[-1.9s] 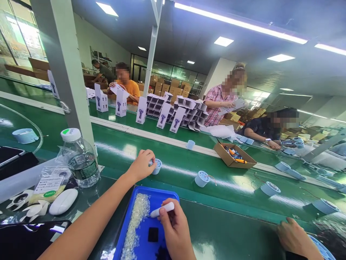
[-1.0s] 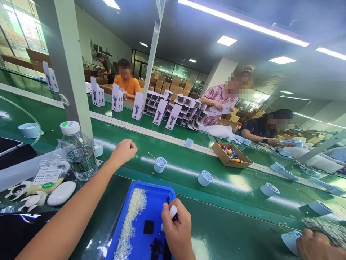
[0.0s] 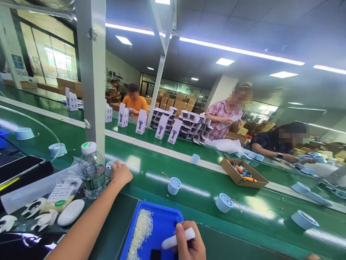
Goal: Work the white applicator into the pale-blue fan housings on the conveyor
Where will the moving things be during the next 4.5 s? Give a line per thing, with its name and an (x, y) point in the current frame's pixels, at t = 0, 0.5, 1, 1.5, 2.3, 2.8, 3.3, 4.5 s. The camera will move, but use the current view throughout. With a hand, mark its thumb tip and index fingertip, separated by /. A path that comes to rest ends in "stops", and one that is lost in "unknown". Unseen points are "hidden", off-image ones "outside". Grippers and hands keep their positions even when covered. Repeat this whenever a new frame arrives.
white applicator pen: (178, 238) (188, 224) (191, 214) (190, 215) hidden hidden (180, 213) (168, 226)
pale-blue fan housing: (111, 168) (134, 173) (182, 183) (185, 188) (191, 196) (184, 193) (179, 193) (157, 183)
left hand: (129, 174)/(127, 168) (136, 173)/(134, 169) (174, 174)/(174, 176) (180, 183)/(177, 182) (173, 176)/(170, 184) (183, 183)/(177, 188) (181, 181)/(177, 185) (159, 183)/(165, 176)
right hand: (179, 223)/(178, 236) (198, 216)/(190, 221) (193, 218)/(189, 207) (192, 219)/(188, 208) unknown

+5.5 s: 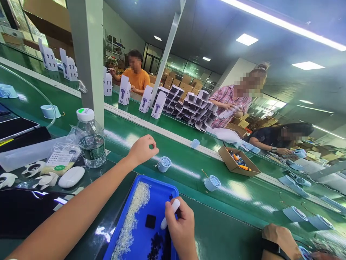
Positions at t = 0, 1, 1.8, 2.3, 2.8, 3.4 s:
white applicator pen: (170, 214) (172, 210) (175, 204) (178, 204) (183, 193) (184, 193)
pale-blue fan housing: hidden hidden (105, 138) (127, 145) (152, 153) (174, 164)
left hand: (156, 148)/(154, 152) (154, 145)/(150, 146) (125, 148)/(120, 141) (133, 147)/(131, 146) (154, 143)/(150, 147) (178, 157)/(170, 160)
right hand: (168, 202)/(171, 218) (170, 201)/(172, 216) (178, 196)/(174, 199) (181, 196)/(177, 199) (188, 193)/(183, 190) (187, 195)/(183, 188)

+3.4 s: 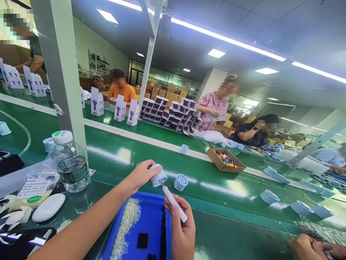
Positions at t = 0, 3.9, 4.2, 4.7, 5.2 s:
white applicator pen: (174, 204) (162, 202) (159, 209) (156, 211) (156, 212)
pale-blue fan housing: (158, 176) (144, 174) stops
pale-blue fan housing: (50, 144) (50, 144) (50, 144) (50, 144) (95, 158)
left hand: (164, 167)/(157, 171) (129, 167)/(127, 155) (119, 161)/(110, 152) (117, 162)/(108, 158) (122, 164)/(118, 162)
right hand: (176, 205)/(173, 198) (160, 207)/(162, 208) (158, 208)/(158, 206) (158, 210)/(154, 210) (157, 209)/(154, 210)

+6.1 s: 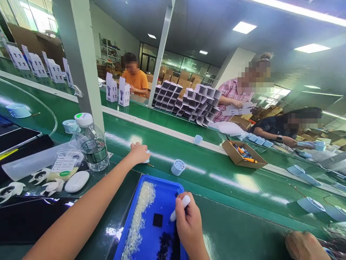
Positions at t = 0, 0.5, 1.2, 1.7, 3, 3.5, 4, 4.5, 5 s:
white applicator pen: (180, 208) (177, 213) (176, 215) (195, 194) (173, 190) (178, 189) (181, 187) (178, 198) (176, 200)
pale-blue fan housing: (146, 157) (155, 152) (154, 148) (185, 161) (197, 167) hidden (181, 147) (163, 160) (157, 158)
left hand: (150, 156)/(147, 154) (158, 144)/(154, 147) (162, 141)/(157, 145) (179, 157)/(170, 159) (175, 155)/(168, 166) (175, 158)/(169, 151) (167, 160)/(164, 150) (163, 159)/(164, 158) (159, 154)/(157, 158)
right hand: (179, 200)/(178, 209) (175, 203)/(178, 216) (171, 205)/(174, 217) (197, 196)/(196, 192) (200, 182)/(199, 180) unknown

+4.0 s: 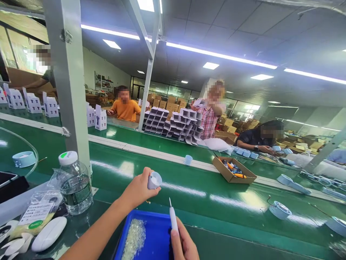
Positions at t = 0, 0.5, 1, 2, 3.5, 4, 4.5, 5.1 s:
white applicator pen: (174, 220) (170, 235) (168, 238) (181, 225) (184, 225) (186, 227) (164, 243) (184, 224)
pale-blue fan housing: (155, 181) (146, 192) (141, 191) (158, 198) stops
pale-blue fan housing: (59, 167) (59, 167) (59, 167) (101, 174) (135, 184) (137, 179) (144, 181) (161, 196)
left hand: (157, 188)/(153, 177) (154, 187)/(155, 185) (150, 182)/(148, 187) (123, 180)/(114, 175) (140, 183)/(138, 183) (146, 170)/(143, 175) (154, 170)/(151, 174) (169, 187)/(162, 190)
right hand: (173, 228)/(172, 216) (170, 229)/(168, 232) (167, 231)/(166, 237) (179, 224)/(179, 221) (181, 223)/(183, 220) (187, 222)/(187, 220) (163, 244)/(162, 240) (185, 225)/(185, 220)

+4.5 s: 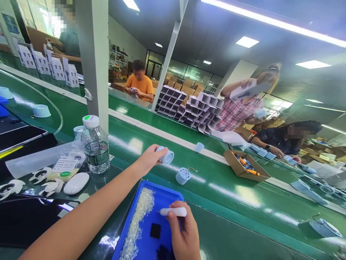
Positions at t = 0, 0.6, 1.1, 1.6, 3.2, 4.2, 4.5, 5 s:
white applicator pen: (173, 212) (194, 201) (191, 200) (176, 199) (182, 193) (172, 204) (182, 206) (189, 201)
pale-blue fan housing: (165, 155) (191, 173) (198, 175) (211, 181) (184, 161) (164, 165) (170, 170) (170, 170)
pale-blue fan housing: (79, 132) (79, 132) (79, 132) (79, 132) (79, 132) (79, 132) (79, 132) (115, 145)
left hand: (170, 148)/(165, 152) (184, 167)/(174, 168) (186, 167)/(177, 171) (177, 160)/(174, 172) (167, 170)/(167, 159) (162, 173)/(168, 161) (151, 159)/(149, 152) (136, 154)/(130, 149)
right hand: (172, 212)/(171, 209) (195, 202)/(194, 198) (192, 201)/(189, 196) (177, 204)/(167, 202) (182, 200)/(180, 197) (172, 203)/(169, 203) (179, 203)/(178, 204) (188, 198)/(186, 198)

